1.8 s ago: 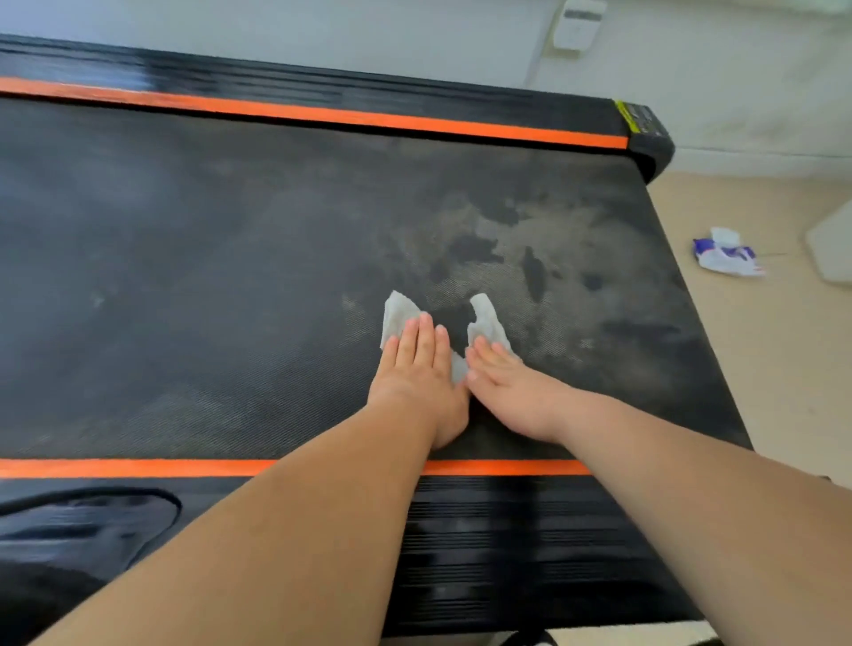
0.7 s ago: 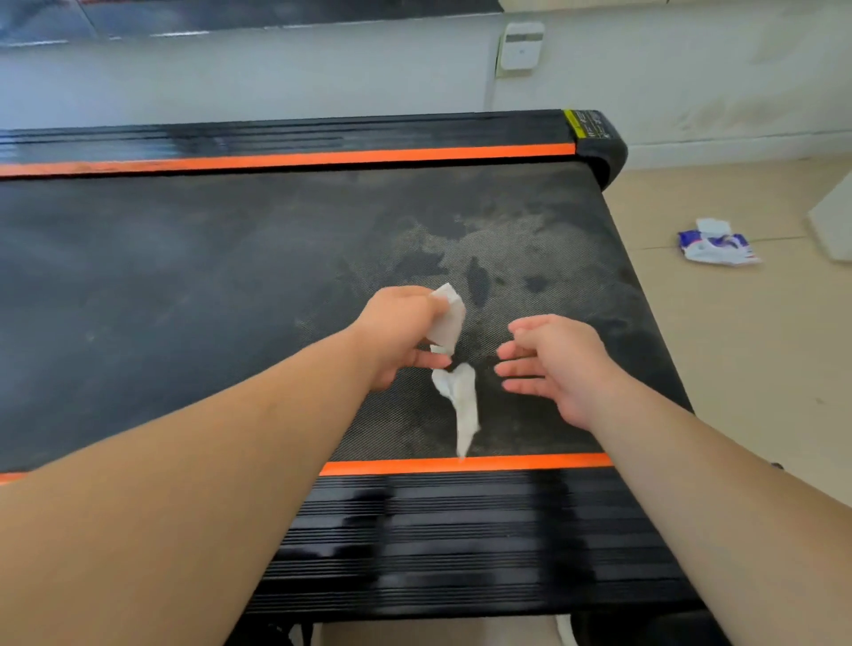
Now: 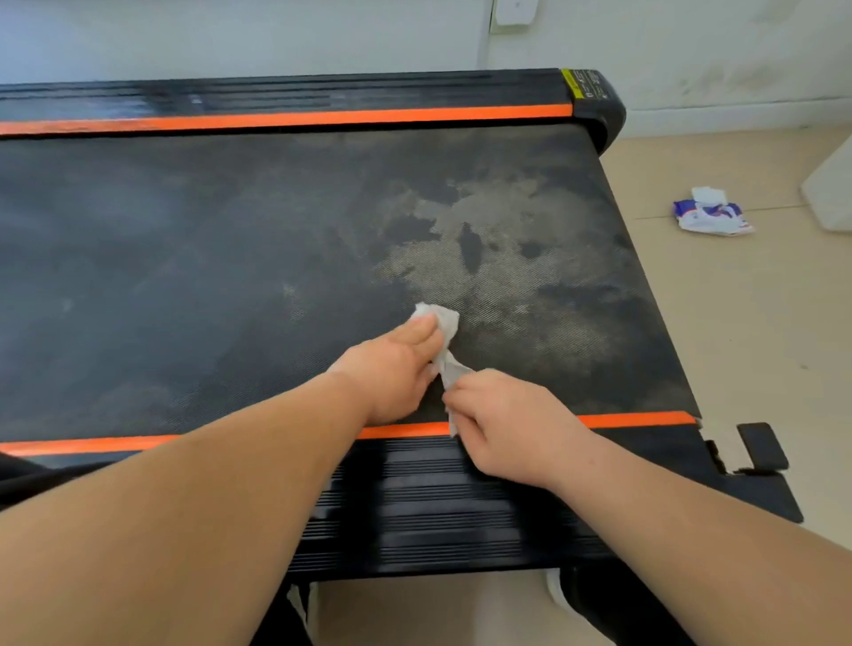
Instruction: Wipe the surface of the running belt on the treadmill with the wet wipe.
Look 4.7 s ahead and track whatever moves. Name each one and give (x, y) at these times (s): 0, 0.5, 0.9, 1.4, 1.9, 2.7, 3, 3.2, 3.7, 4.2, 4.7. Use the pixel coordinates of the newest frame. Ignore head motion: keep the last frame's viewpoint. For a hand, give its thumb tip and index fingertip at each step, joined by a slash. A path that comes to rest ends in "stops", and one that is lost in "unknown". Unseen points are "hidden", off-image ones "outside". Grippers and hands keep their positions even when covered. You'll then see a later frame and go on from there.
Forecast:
white wet wipe: (437, 324) (402, 311) (368, 268) (375, 226) (423, 249) (422, 250) (368, 250) (485, 290) (499, 294) (519, 299) (519, 308)
white wet wipe: (454, 381) (497, 338) (504, 290) (521, 245) (564, 259) (478, 283) (578, 274) (532, 304) (650, 349) (607, 333) (601, 344)
left hand: (427, 365)/(435, 328) (439, 351)/(429, 303) (408, 302)/(389, 264) (405, 266)/(397, 233) (454, 296)/(450, 261) (441, 289)/(438, 255) (426, 291)/(419, 259) (493, 340)/(505, 299) (535, 336)/(531, 295) (532, 356)/(557, 315) (526, 345)/(529, 332)
right hand: (464, 407)/(462, 415) (485, 376)/(500, 350) (472, 309)/(501, 282) (496, 263)/(518, 255) (535, 266)/(559, 276) (449, 313)/(441, 294) (551, 285)/(565, 293) (527, 326)/(533, 308) (594, 347)/(605, 370) (551, 340)/(537, 318) (580, 354)/(587, 345)

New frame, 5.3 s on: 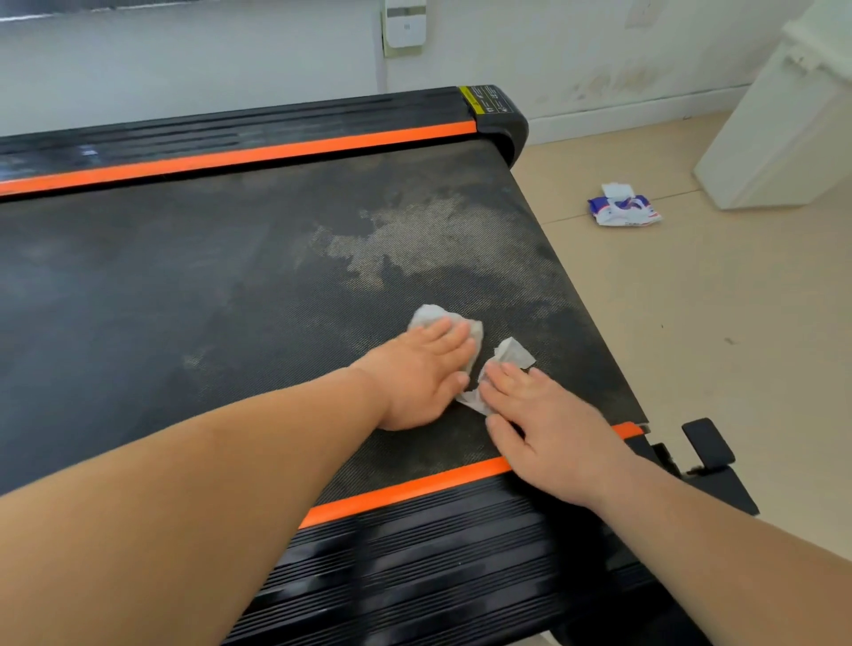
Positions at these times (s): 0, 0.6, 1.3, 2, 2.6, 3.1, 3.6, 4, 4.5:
white wet wipe: (446, 329) (397, 300) (482, 358) (422, 365) (361, 255) (358, 261) (310, 232) (315, 235) (324, 255)
white wet wipe: (499, 370) (510, 379) (566, 369) (526, 365) (440, 289) (449, 290) (437, 217) (424, 204) (431, 211)
left hand: (463, 369)/(468, 331) (431, 333)/(422, 295) (502, 419)/(513, 371) (429, 408)/(437, 359) (375, 276)/(360, 245) (385, 296)/(380, 259) (327, 253)/(306, 230) (324, 255)/(314, 234) (356, 297)/(348, 267)
right hand: (497, 415)/(484, 385) (512, 416)/(505, 382) (552, 398)/(569, 380) (480, 393)/(516, 361) (425, 320)/(428, 297) (446, 326)/(454, 320) (408, 240)/(424, 220) (412, 228)/(417, 215) (425, 232)/(426, 219)

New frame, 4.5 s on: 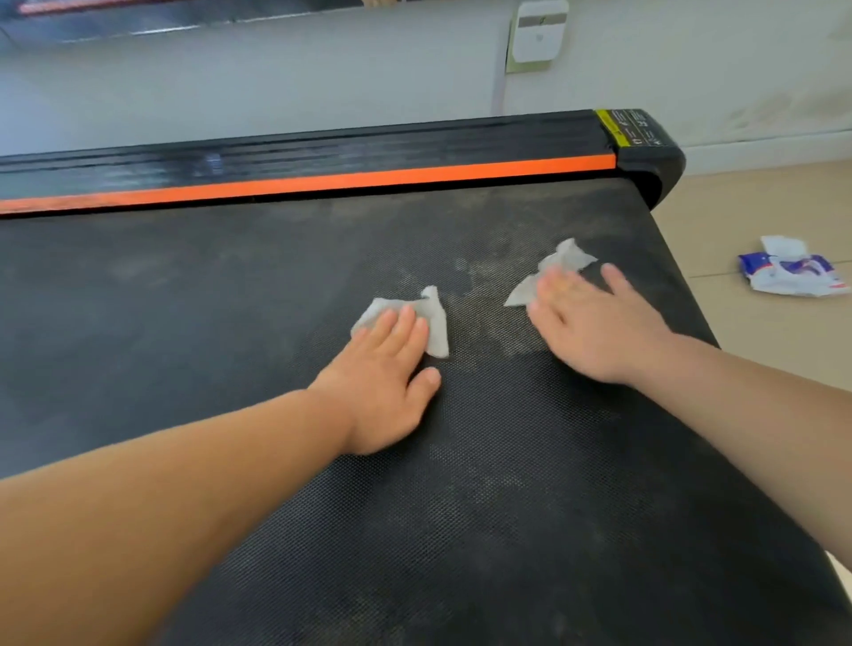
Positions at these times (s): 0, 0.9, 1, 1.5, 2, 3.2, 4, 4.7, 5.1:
white wet wipe: (409, 318) (498, 275) (492, 301) (546, 455) (548, 432) hidden (685, 359) (770, 517) (754, 524)
white wet wipe: (550, 273) (552, 253) (550, 277) (646, 432) (648, 410) (644, 207) (698, 271) (847, 527) (801, 479)
left hand: (442, 381)/(435, 332) (520, 312)/(501, 315) (513, 343)/(500, 340) (609, 514)/(566, 472) (604, 464)/(580, 409) unknown
right hand: (540, 302)/(540, 279) (541, 307)/(530, 275) (547, 338)/(530, 301) (629, 508)/(598, 433) (625, 465)/(598, 405) (674, 222)/(656, 230) (710, 299)/(742, 312) (851, 559)/(828, 582) (797, 507)/(811, 543)

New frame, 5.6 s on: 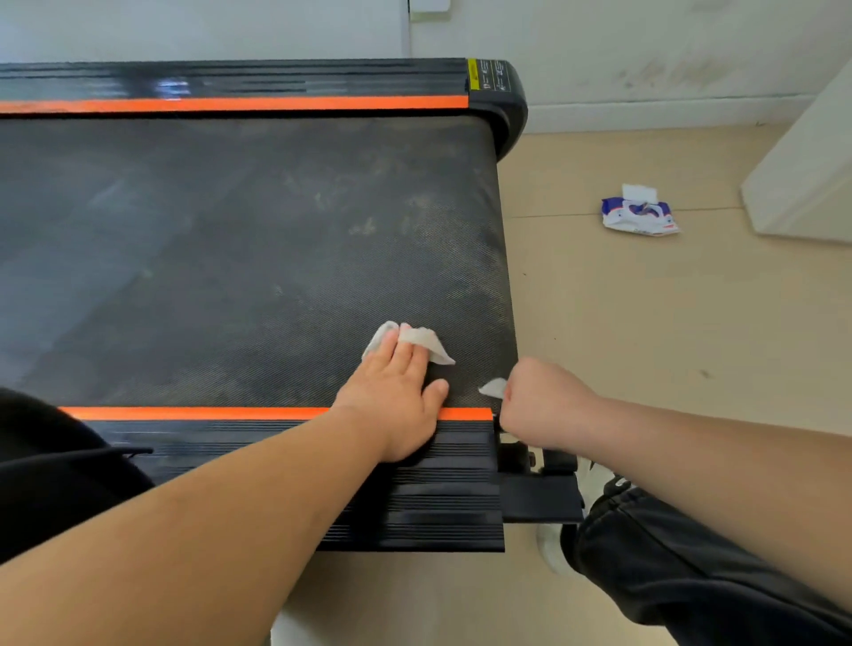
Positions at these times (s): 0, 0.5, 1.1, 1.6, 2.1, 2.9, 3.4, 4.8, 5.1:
white wet wipe: (407, 342) (405, 335) (394, 305) (364, 202) (375, 159) (473, 191) (452, 221) (435, 310) (436, 264)
white wet wipe: (495, 389) (490, 301) (468, 278) (463, 192) (412, 142) (494, 147) (489, 212) (451, 250) (446, 226)
left hand: (452, 388)/(434, 348) (432, 377)/(422, 326) (414, 350)/(417, 301) (403, 234)/(394, 204) (391, 191)/(399, 170) (462, 222)/(482, 197) (467, 256)/(476, 228) (396, 265)/(412, 264) (414, 230)/(421, 222)
right hand: (516, 412)/(518, 416) (484, 329)/(491, 314) (451, 318)/(459, 282) (440, 213)/(443, 189) (408, 163)/(404, 149) (490, 149)/(495, 168) (501, 227)/(489, 221) (456, 252)/(446, 250) (441, 230)/(436, 235)

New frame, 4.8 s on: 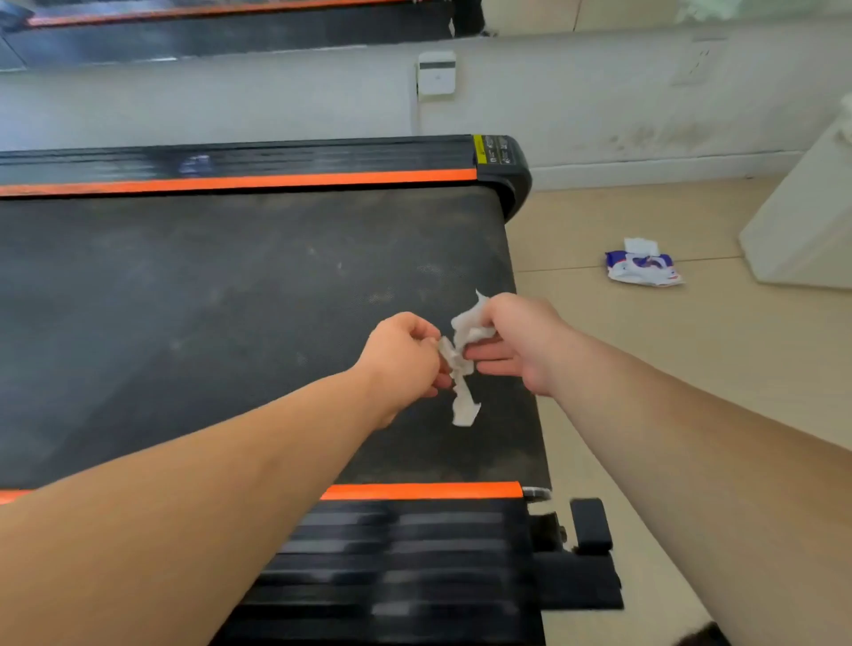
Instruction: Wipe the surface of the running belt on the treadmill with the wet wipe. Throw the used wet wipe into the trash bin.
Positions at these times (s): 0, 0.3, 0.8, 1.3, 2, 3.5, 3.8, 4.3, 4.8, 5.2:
white wet wipe: (458, 381) (453, 331) (499, 279) (518, 192) (642, 197) hidden (561, 427) (527, 452) (494, 298) (505, 284)
white wet wipe: (471, 324) (460, 295) (490, 247) (504, 163) (608, 180) hidden (561, 427) (527, 452) (494, 298) (502, 280)
left hand: (420, 339)/(435, 338) (431, 299)/(437, 292) (487, 262)/(491, 245) (494, 184)/(505, 168) (601, 201)/(606, 189) (515, 349)/(499, 336) (504, 405)/(486, 381) (507, 475)/(486, 448) (503, 398)/(489, 378) (514, 347)/(504, 330)
right hand: (476, 327)/(466, 324) (456, 299)/(451, 303) (483, 273)/(469, 263) (515, 176)/(490, 185) (611, 189)/(601, 198) (512, 274)/(515, 274) (556, 422)/(565, 422) (528, 446)/(515, 440) (503, 294)/(496, 281) (502, 280)/(500, 262)

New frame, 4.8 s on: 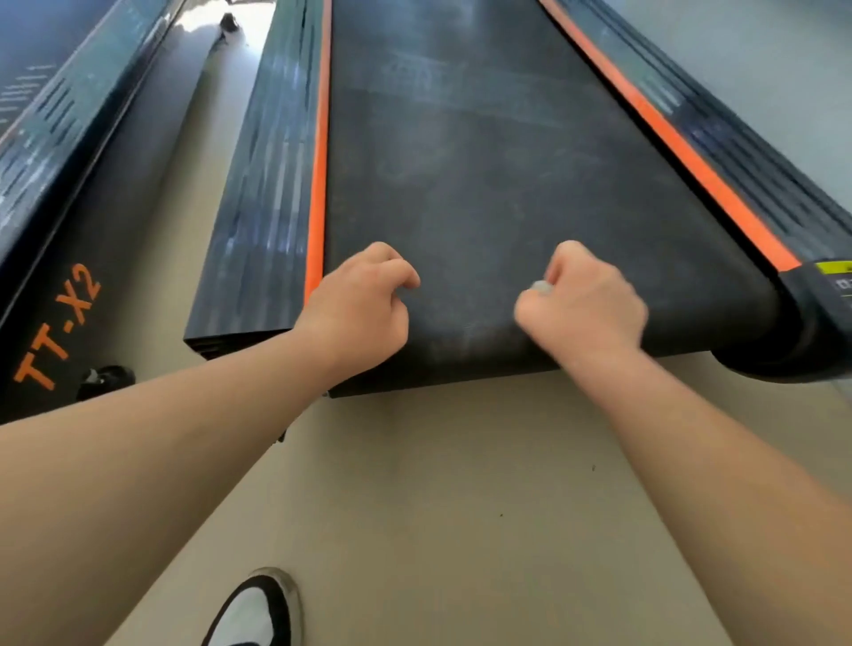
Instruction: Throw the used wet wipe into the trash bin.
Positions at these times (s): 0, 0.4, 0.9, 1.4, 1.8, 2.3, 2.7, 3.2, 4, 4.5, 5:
white wet wipe: (541, 288) (591, 329) (578, 311) (488, 348) (437, 351) (453, 372) (563, 379) (536, 389) (686, 362) (717, 347) (747, 334)
white wet wipe: (541, 288) (595, 324) (578, 311) (490, 344) (438, 349) (453, 372) (563, 379) (536, 389) (686, 362) (717, 347) (747, 334)
left hand: (396, 295)/(422, 284) (471, 314)/(498, 309) (394, 314)/(420, 305) (431, 322)/(455, 313) (408, 338)/(433, 320) (438, 362)/(444, 363) (564, 366)/(544, 375) (557, 373)/(529, 375) (702, 344)/(696, 346) (707, 365)/(714, 374) (711, 325)/(730, 325)
right hand: (550, 298)/(568, 285) (595, 323)/(622, 312) (584, 314)/(597, 309) (488, 369)/(498, 360) (440, 356)/(441, 359) (537, 317)/(528, 316) (686, 329)/(697, 305) (689, 353)/(700, 309) (842, 380)/outside outside (736, 384)/(716, 376)

